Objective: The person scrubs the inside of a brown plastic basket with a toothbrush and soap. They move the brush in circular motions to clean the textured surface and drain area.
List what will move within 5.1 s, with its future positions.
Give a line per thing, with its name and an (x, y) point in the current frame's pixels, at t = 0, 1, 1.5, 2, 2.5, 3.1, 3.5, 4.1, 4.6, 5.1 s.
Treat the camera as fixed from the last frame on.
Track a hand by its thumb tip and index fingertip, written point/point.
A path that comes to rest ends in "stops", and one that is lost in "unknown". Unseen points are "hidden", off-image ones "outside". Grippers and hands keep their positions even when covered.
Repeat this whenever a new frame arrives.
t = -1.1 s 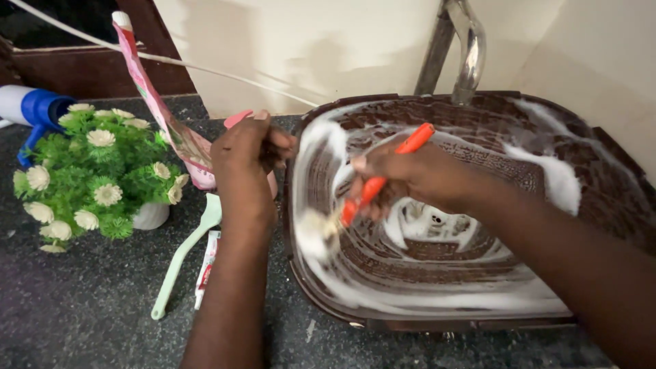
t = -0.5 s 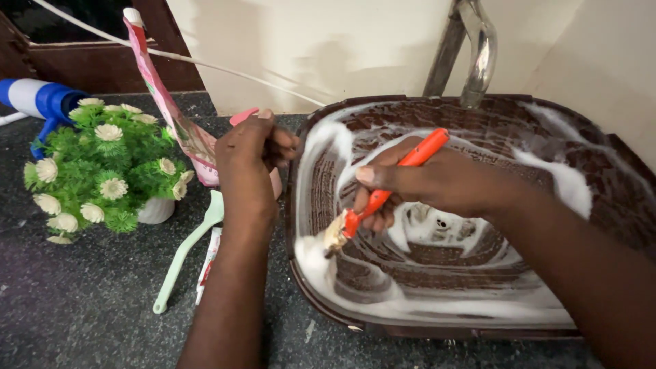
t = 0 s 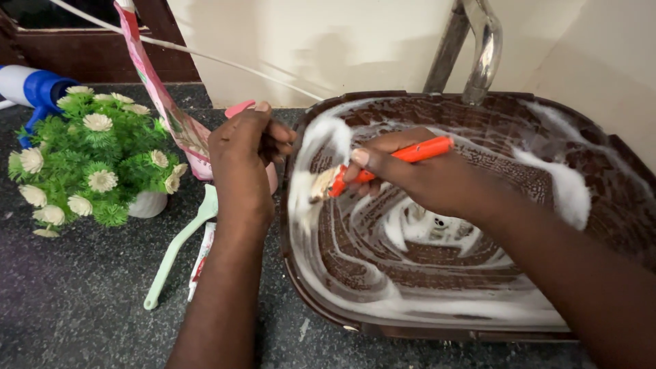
orange-handled scrubbing brush: (377, 167) (364, 184) (350, 237) (371, 257) (353, 234) (355, 209) (347, 181) (373, 173) (378, 165) (339, 179)
left hand: (260, 107)/(279, 131) (264, 107)/(282, 131) (262, 107)/(281, 131) (259, 109)/(279, 132) (261, 108)/(280, 132) (263, 110)/(280, 134) (267, 110)/(281, 131) (285, 110)/(298, 139) (291, 113)/(304, 141) (266, 107)/(292, 134)
right hand: (361, 156)/(353, 179) (350, 197)/(359, 189) (346, 260)/(347, 237) (361, 258)/(362, 255) (353, 249)/(351, 234) (349, 230)/(355, 210) (342, 201)/(345, 188) (367, 193)/(366, 180) (371, 181)/(375, 171) (343, 200)/(341, 188)

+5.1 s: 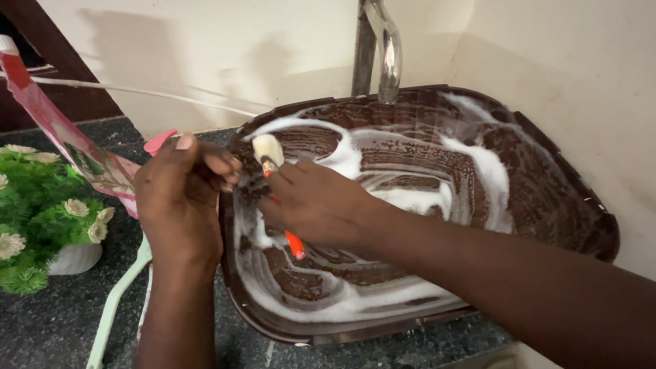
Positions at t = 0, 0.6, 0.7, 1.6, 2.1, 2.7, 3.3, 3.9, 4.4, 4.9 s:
orange-handled scrubbing brush: (280, 197) (285, 188) (282, 187) (322, 152) (280, 185) (300, 179) (385, 126) (414, 121) (443, 139) (470, 135)
left hand: (180, 142)/(214, 164) (212, 142)/(237, 166) (212, 143)/(237, 166) (222, 142)/(243, 167) stops
right hand: (288, 217)/(284, 205) (287, 207)/(285, 195) (286, 205)/(286, 197) (326, 175)/(326, 167) (277, 201)/(278, 196) (305, 197)/(305, 187) (367, 145)/(375, 144) (395, 129)/(397, 131) (415, 139)/(416, 139) (439, 140)/(436, 134)

